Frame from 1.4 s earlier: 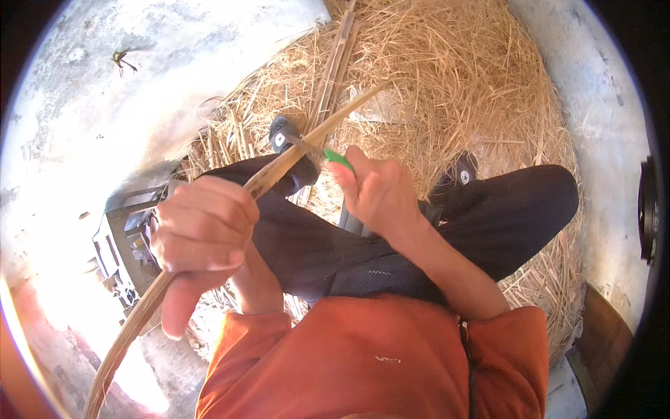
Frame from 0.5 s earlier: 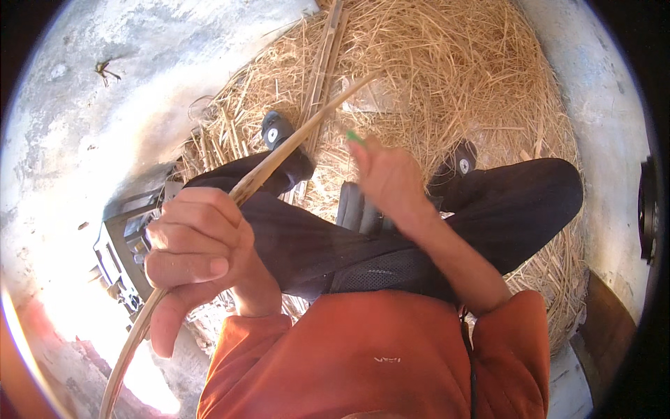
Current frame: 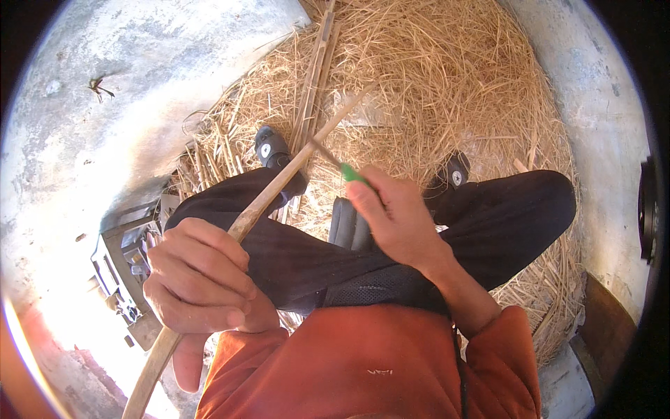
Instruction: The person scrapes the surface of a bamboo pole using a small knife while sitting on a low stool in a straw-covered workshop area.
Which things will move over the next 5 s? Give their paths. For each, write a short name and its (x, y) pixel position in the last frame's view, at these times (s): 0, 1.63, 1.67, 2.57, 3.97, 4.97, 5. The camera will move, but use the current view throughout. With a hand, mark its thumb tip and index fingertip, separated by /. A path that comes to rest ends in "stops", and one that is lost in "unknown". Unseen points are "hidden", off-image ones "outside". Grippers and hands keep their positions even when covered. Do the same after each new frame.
long split bamboo strip: (241, 227) (249, 223) (254, 227) (227, 211) (241, 221) (200, 196) (200, 198)
small green-handled knife: (347, 171) (364, 119) (368, 116) (374, 99) (356, 118) (325, 103) (325, 104)
left hand: (189, 385)/(231, 319) (193, 331)/(212, 309) (190, 345)/(214, 310) (166, 366)/(200, 296) (164, 296)/(206, 293) (124, 216)/(155, 234) (124, 216)/(155, 234)
right hand: (350, 185)/(361, 198) (363, 129)/(373, 149) (367, 126)/(377, 146) (370, 103)/(378, 109) (359, 127)/(370, 148) (340, 112)/(351, 116) (346, 111)/(356, 115)

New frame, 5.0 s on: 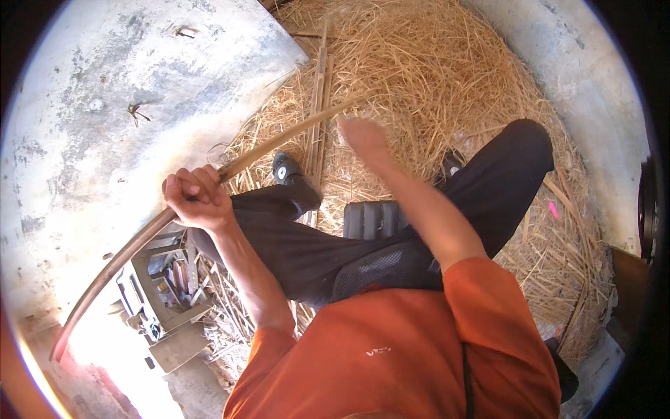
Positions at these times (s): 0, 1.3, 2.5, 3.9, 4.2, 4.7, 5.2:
long split bamboo strip: (227, 172) (200, 150) (204, 173) (226, 172) (224, 172) (216, 172) (214, 167)
small green-handled knife: (323, 122) (334, 144) (338, 139) (357, 139) (368, 140) (362, 136) (349, 146)
left hand: (170, 181)/(191, 198) (67, 151)/(97, 178) (62, 184)/(96, 197) (89, 191)/(111, 233) (89, 185)/(111, 225) (83, 177)/(105, 218) (79, 171)/(107, 208)
right hand: (340, 125)/(351, 129) (341, 145)/(352, 162) (347, 142)/(355, 159) (353, 140)/(363, 160) (362, 144)/(373, 161) (358, 140)/(370, 154) (383, 146)/(386, 149)

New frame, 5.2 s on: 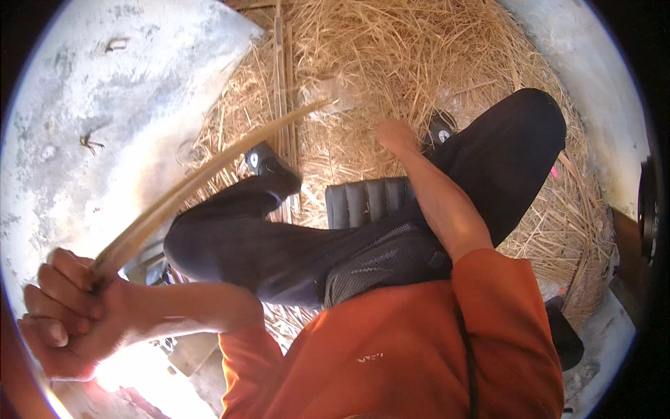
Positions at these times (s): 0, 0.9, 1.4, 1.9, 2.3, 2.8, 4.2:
long split bamboo strip: (141, 230) (155, 295) (166, 293) (169, 276) (171, 269) (118, 233) (193, 8)
small green-handled knife: (318, 127) (251, 209) (292, 175) (324, 129) (349, 122) (345, 117) (263, 59)
left hand: (28, 310)/(62, 328) outside/(140, 382) outside/(142, 388) (80, 370)/(99, 347) (78, 382)/(108, 370) unknown
right hand: (361, 116)/(365, 118) (264, 231)/(290, 225) (302, 184)/(318, 183) (327, 142)/(341, 144) (351, 132)/(357, 133) (343, 121)/(357, 128) (222, 95)/(238, 91)

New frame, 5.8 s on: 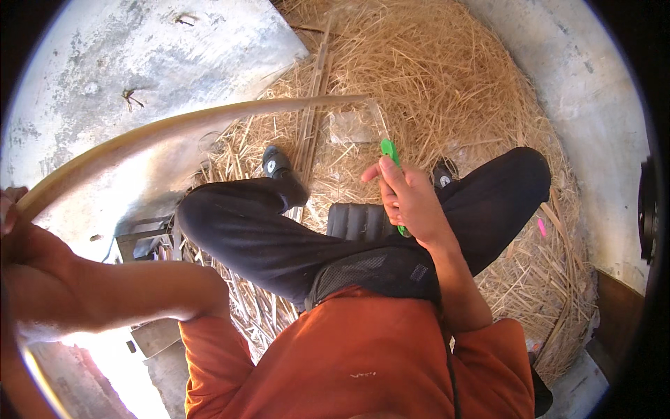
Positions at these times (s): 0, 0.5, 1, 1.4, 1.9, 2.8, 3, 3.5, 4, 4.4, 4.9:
long split bamboo strip: hidden hidden (177, 202) (185, 203) (187, 193) (201, 212) (197, 208) (206, 196) (202, 190) (209, 182) (188, 202)
small green-handled knife: (387, 148) (378, 133) (414, 172) (390, 148) (323, 165) (323, 157) (318, 160) (334, 149) (345, 144) (367, 154) (323, 146)
right hand: (385, 160)/(369, 183) (374, 147)/(373, 159) (412, 188)/(412, 188) (394, 169)/(392, 162) (324, 180)/(335, 178) (325, 166)/(332, 164) (321, 170)/(331, 167) (334, 157)/(342, 156) (347, 151)/(353, 149) (365, 160)/(369, 158) (324, 154)/(334, 159)

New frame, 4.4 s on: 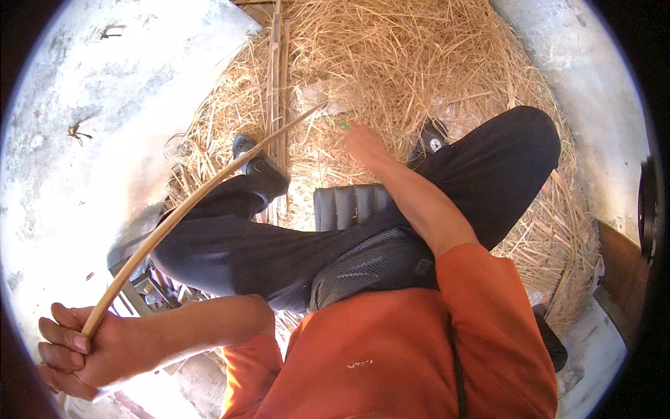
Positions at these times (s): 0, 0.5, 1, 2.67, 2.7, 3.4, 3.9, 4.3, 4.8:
long split bamboo strip: (159, 234) (150, 252) (152, 261) (151, 215) (146, 220) (153, 207) (149, 221) (153, 215) (161, 221)
small green-handled knife: (343, 127) (289, 135) (259, 169) (341, 107) (339, 106) (286, 148) (293, 152) (266, 149) (298, 139)
left hand: (42, 318)/(70, 337) (49, 346)/(75, 357) (59, 305)/(65, 340) unknown
right hand: (342, 134)/(347, 131) (292, 145)/(305, 147) (269, 184)/(285, 175) (338, 113)/(350, 118) (337, 111)/(350, 116) (291, 157)/(308, 173) (297, 160)/(313, 171) (269, 161)/(286, 163) (300, 147)/(315, 152)

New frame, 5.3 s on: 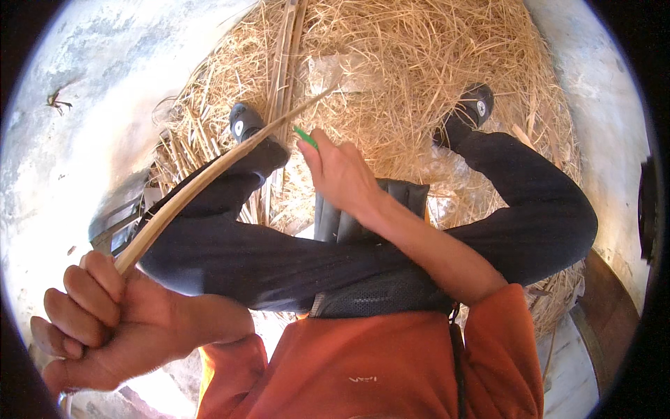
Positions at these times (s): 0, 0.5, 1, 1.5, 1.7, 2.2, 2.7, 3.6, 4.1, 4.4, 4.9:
long split bamboo strip: (150, 233) (129, 241) (117, 236) (53, 352) (55, 340) (142, 239) (157, 243) (160, 261) (162, 245) (155, 239) (157, 258)
small green-handled knife: (301, 133) (295, 122) (295, 120) (308, 110) (319, 108) (307, 116) (321, 108) (326, 104) (334, 92) (346, 97) (306, 148)
right hand: (302, 147)/(314, 150) (298, 134)/(313, 138) (301, 136)/(313, 133) (306, 126)/(316, 124) (315, 122)/(325, 120) (311, 127)/(324, 130) (323, 116)/(333, 125) (328, 110)/(338, 118) (332, 101)/(342, 103) (346, 104)/(359, 111) (309, 156)/(325, 173)

